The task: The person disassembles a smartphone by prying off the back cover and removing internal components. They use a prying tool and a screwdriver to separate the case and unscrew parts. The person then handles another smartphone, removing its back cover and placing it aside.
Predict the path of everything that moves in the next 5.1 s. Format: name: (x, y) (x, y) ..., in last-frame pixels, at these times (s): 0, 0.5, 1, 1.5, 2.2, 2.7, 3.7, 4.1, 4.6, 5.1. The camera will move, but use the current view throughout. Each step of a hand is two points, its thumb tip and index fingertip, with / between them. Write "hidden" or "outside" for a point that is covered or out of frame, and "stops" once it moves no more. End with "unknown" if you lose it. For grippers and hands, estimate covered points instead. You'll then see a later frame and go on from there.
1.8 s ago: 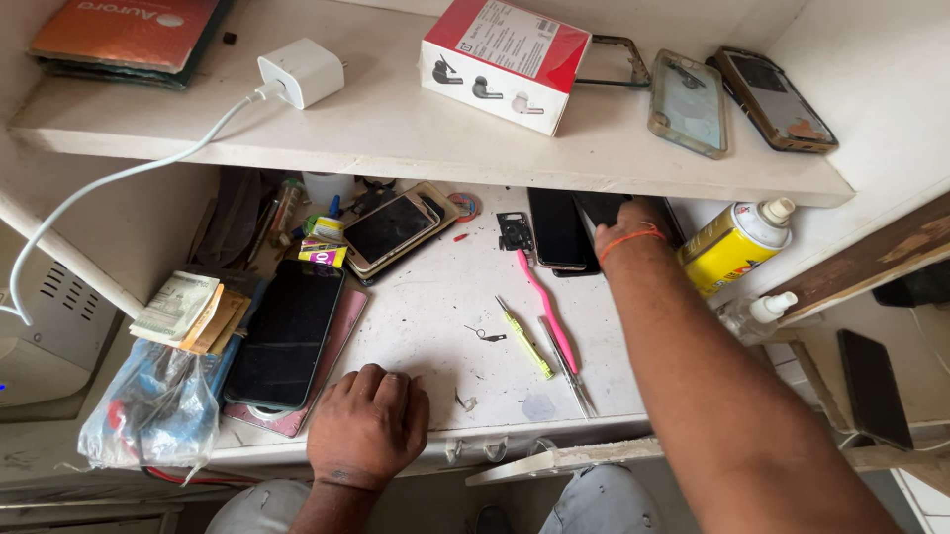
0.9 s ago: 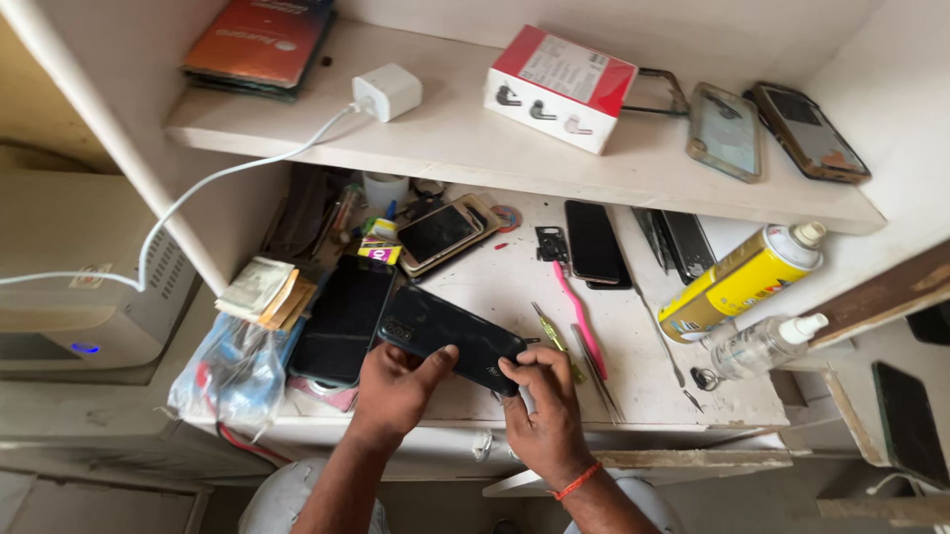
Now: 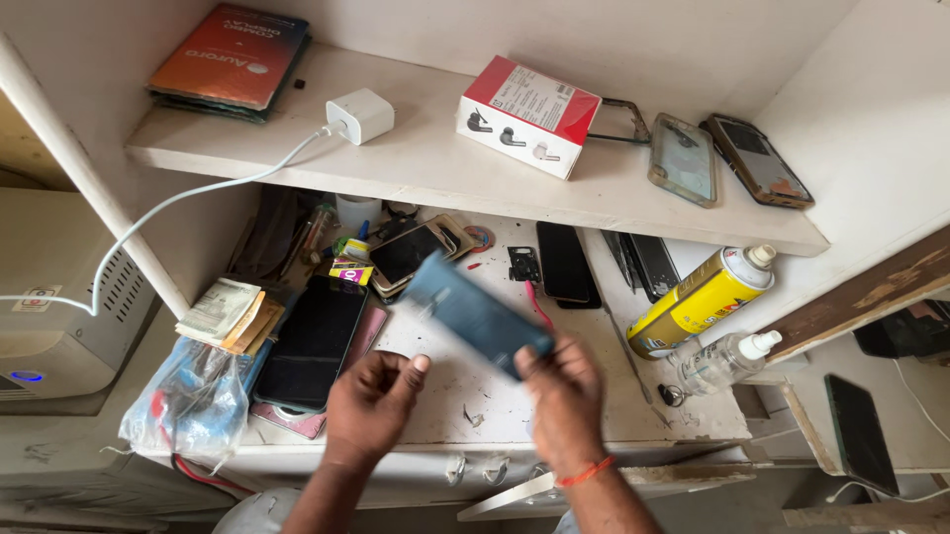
dark teal smartphone: (478, 314) (621, 245) (595, 252) (600, 256) (603, 263) stops
smartphone with black screen and triple camera rings: (652, 264) (652, 264) (652, 264) (652, 264) (646, 250) (648, 255) (570, 264) (453, 330) (417, 356) (419, 357)
left hand: (428, 358)/(418, 376) (444, 395)/(428, 404) (444, 403)/(429, 408) (443, 405)/(426, 412) (448, 406)/(433, 415) (450, 408)/(434, 414) (443, 404)/(427, 412) (450, 384)/(438, 370) (440, 382)/(429, 398) (425, 369)/(424, 367)
right hand: (524, 352)/(534, 339) (628, 266)/(635, 240) (614, 283)/(613, 258) (604, 303)/(600, 271) (652, 258)/(655, 265) (661, 262)/(661, 275) (592, 286)/(578, 284) (488, 370)/(494, 368) (485, 404)/(476, 389) (453, 434)/(461, 418)

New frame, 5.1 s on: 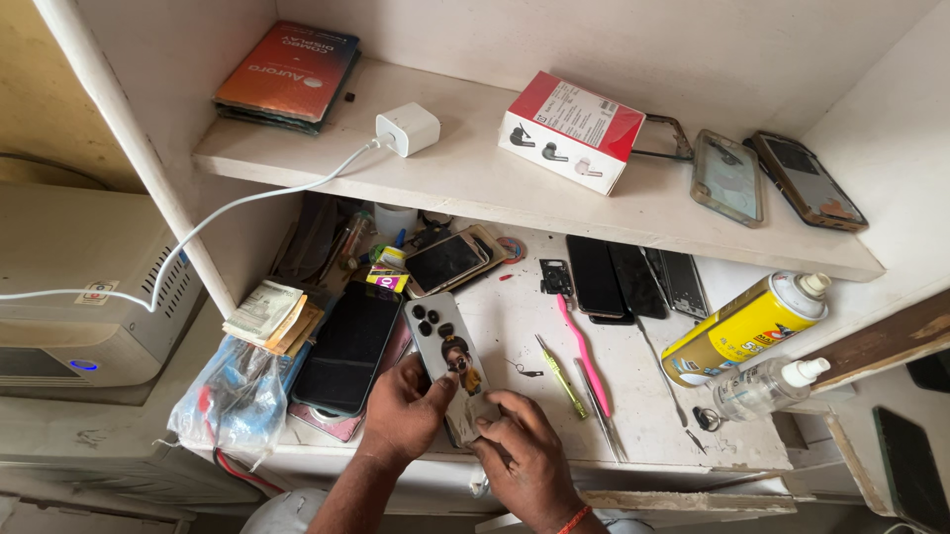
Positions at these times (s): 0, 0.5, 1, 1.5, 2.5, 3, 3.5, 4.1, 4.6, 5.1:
smartphone with black screen and triple camera rings: (453, 366) (473, 367) (486, 372) (482, 380) (469, 373) (451, 344) (429, 339) (438, 341) (435, 342) (443, 345)
white phone back cover with cartoon print and black inside: (453, 366) (473, 367) (485, 372) hidden hidden hidden hidden hidden hidden hidden
thin metal SIM ejector pin: (517, 365) hidden hidden hidden hidden hidden hidden hidden (461, 400) (469, 397)
left hand: (452, 378)/(451, 376) (462, 371)/(435, 407) (450, 369)/(442, 366) (469, 409)/(450, 362) (447, 366)/(448, 358) (404, 342)/(431, 366) (426, 340)/(434, 366) (403, 330)/(435, 362) (400, 329)/(432, 363) (407, 333)/(436, 356)
right hand: (478, 445)/(486, 429) (480, 403)/(485, 367) (508, 389)/(510, 359) (523, 392)/(504, 371) (519, 355)/(501, 325) (522, 369)/(524, 363) (527, 372)/(525, 365) (492, 415)/(487, 399) (473, 409)/(479, 397) (479, 405)/(482, 397)

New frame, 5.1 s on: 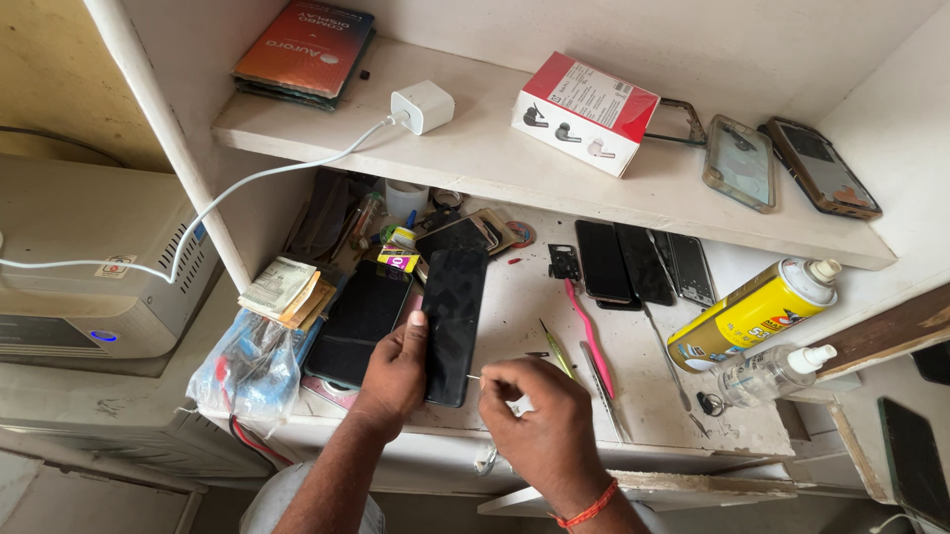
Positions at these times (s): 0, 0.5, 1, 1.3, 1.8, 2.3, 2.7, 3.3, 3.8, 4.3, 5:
smartphone with black screen and triple camera rings: (451, 326) (460, 331) (468, 335) (465, 330) (481, 338) (468, 324) (474, 331) (470, 328) (469, 328) (464, 323) (466, 335)
thin metal SIM ejector pin: (477, 377) (478, 385) (486, 393) (521, 388) hidden hidden hidden hidden hidden hidden hidden
small black SIM tray: hidden hidden hidden hidden hidden hidden hidden (497, 381) (500, 383) (503, 368) (492, 360)
left hand: (416, 314)/(443, 339) (429, 318)/(447, 339) (437, 324)/(446, 349) (434, 318)/(443, 337) (451, 329)/(443, 359) (439, 319)/(436, 346) (447, 323)/(443, 351) (445, 317)/(442, 343) (443, 317)/(442, 345) (436, 312)/(437, 331) (430, 309)/(450, 344)
right hand: (486, 384)/(489, 377) (489, 387)/(490, 380) (495, 395)/(499, 394) (531, 397)/(533, 388) (510, 356)/(510, 356) (500, 387)/(498, 392) (498, 392)/(501, 399) (504, 389)/(507, 397) (510, 386)/(515, 395) (521, 374)/(522, 387) (509, 351)/(512, 345)

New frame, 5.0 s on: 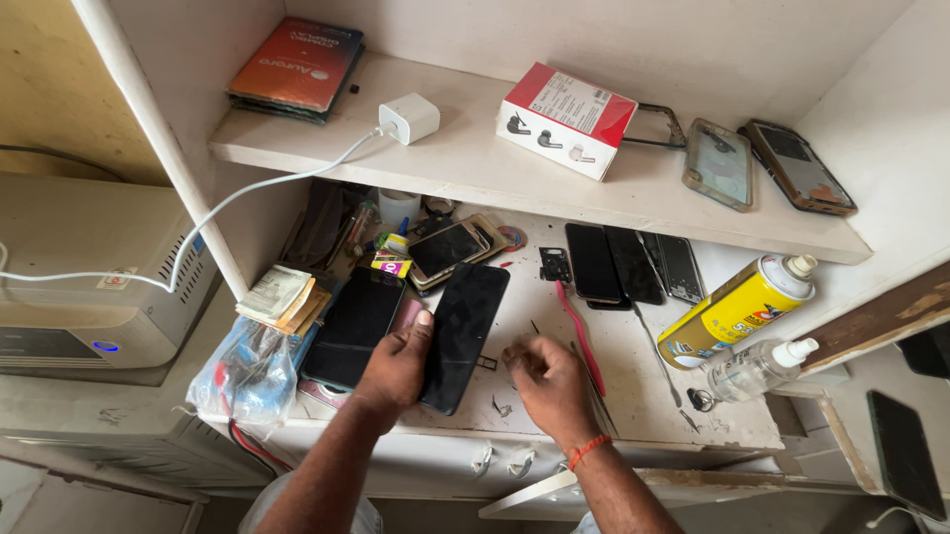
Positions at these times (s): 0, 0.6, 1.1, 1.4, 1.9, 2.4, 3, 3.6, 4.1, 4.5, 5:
smartphone with black screen and triple camera rings: (462, 338) (472, 369) (456, 381) (454, 379) (455, 380) (447, 378) (439, 379) (454, 350) (454, 348) (451, 345) (447, 349)
left hand: (425, 314)/(446, 348) (472, 348)/(467, 377) (474, 358)/(479, 367) (474, 360)/(479, 367) (478, 354)/(473, 382) (473, 336)/(469, 375) (454, 327)/(454, 353) (446, 318)/(459, 354) (444, 320)/(455, 350) (442, 318)/(451, 357) (439, 318)/(447, 343)
right hand: (503, 353)/(507, 347) (493, 357)/(513, 307) (494, 362)/(527, 331) (488, 367)/(520, 332) (489, 375)/(533, 349) (495, 364)/(493, 351) (467, 371)/(456, 380) (415, 411)/(405, 417) (410, 415)/(401, 416) (395, 423)/(391, 424) (386, 428)/(384, 426)

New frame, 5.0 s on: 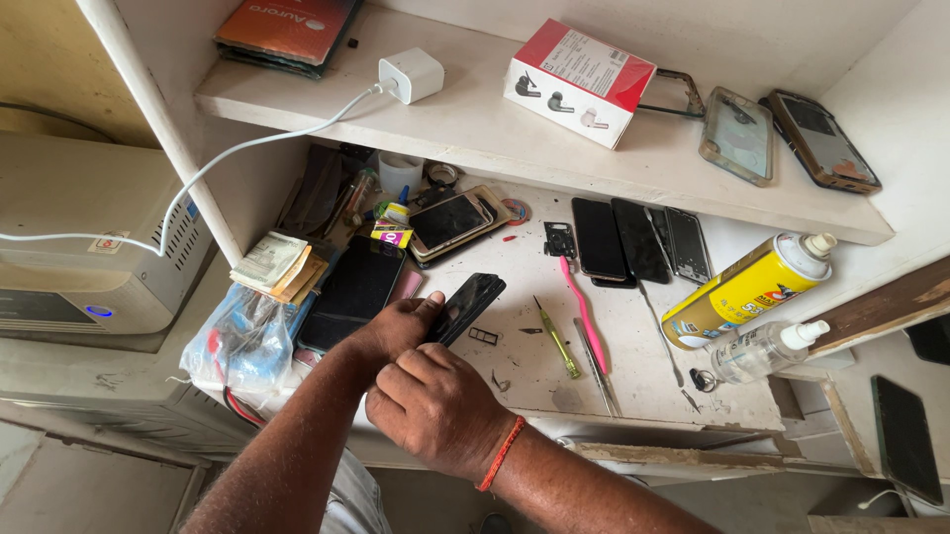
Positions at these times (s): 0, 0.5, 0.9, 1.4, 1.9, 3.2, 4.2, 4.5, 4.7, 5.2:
smartphone with black screen and triple camera rings: (447, 323) (449, 320) (444, 339) (443, 348) (433, 343) (441, 345) (474, 355) (472, 349) stops
white phone back cover with cartoon print and black inside: hidden hidden hidden hidden (437, 352) (446, 350) (473, 355) (471, 350) stops
left hand: (440, 292)/(448, 318) (443, 289)/(445, 311) (445, 299)/(456, 331) (459, 304)/(459, 349) (466, 309)/(485, 355) (464, 291)/(493, 340) (479, 307)/(486, 324) (471, 303)/(480, 322) (477, 304)/(486, 323) (467, 302)/(478, 317)
right hand: (383, 401)/(382, 398) (389, 400)/(389, 399) (496, 320)/(521, 291) (487, 330)/(521, 304) (480, 322)/(502, 299) (490, 316)/(511, 306) (484, 293)/(510, 302) (482, 317)/(509, 305) (487, 323)/(511, 317) (490, 319)/(506, 336)

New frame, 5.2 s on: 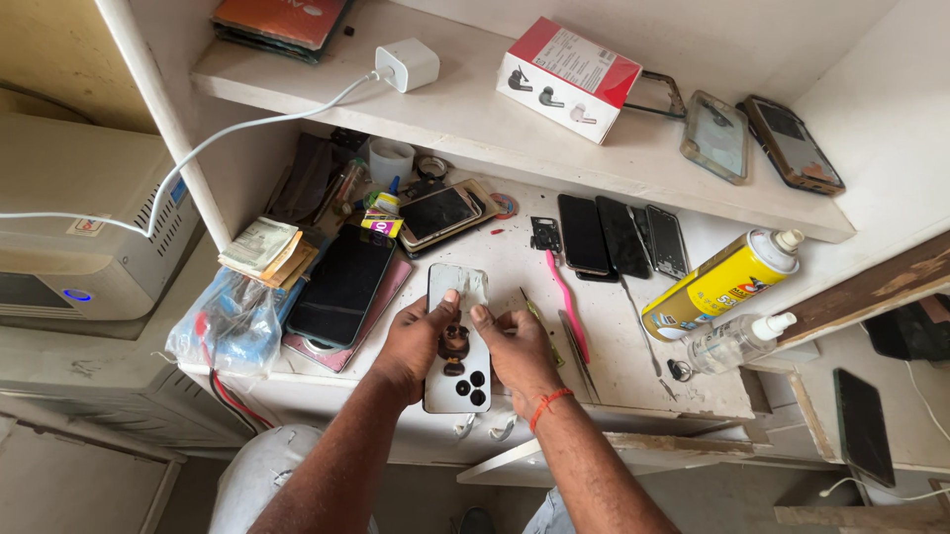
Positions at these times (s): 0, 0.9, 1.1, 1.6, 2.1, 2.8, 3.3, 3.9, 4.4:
smartphone with black screen and triple camera rings: (457, 338) (449, 325) (445, 323) (447, 323) (445, 324) (447, 327) (445, 324) (448, 323) (424, 322)
white phone back cover with cartoon print and black inside: (457, 338) (448, 325) (446, 323) (451, 322) (507, 313) (587, 313) (605, 310) (605, 318) (605, 318)
left hand: (454, 294)/(464, 309) (422, 275)/(461, 291) (399, 272)/(459, 274) (409, 274)/(456, 278) (399, 271)/(459, 275) (425, 274)/(467, 282) (411, 276)/(452, 286) (408, 274)/(450, 284) (376, 278)/(421, 279)
right hand: (476, 312)/(491, 329) (447, 367)/(489, 349) (420, 393)/(485, 324) (441, 386)/(483, 348) (529, 357)/(503, 351) (669, 335)/(624, 348) (643, 349)/(662, 341) (537, 366)/(527, 359) (525, 355)/(518, 341)

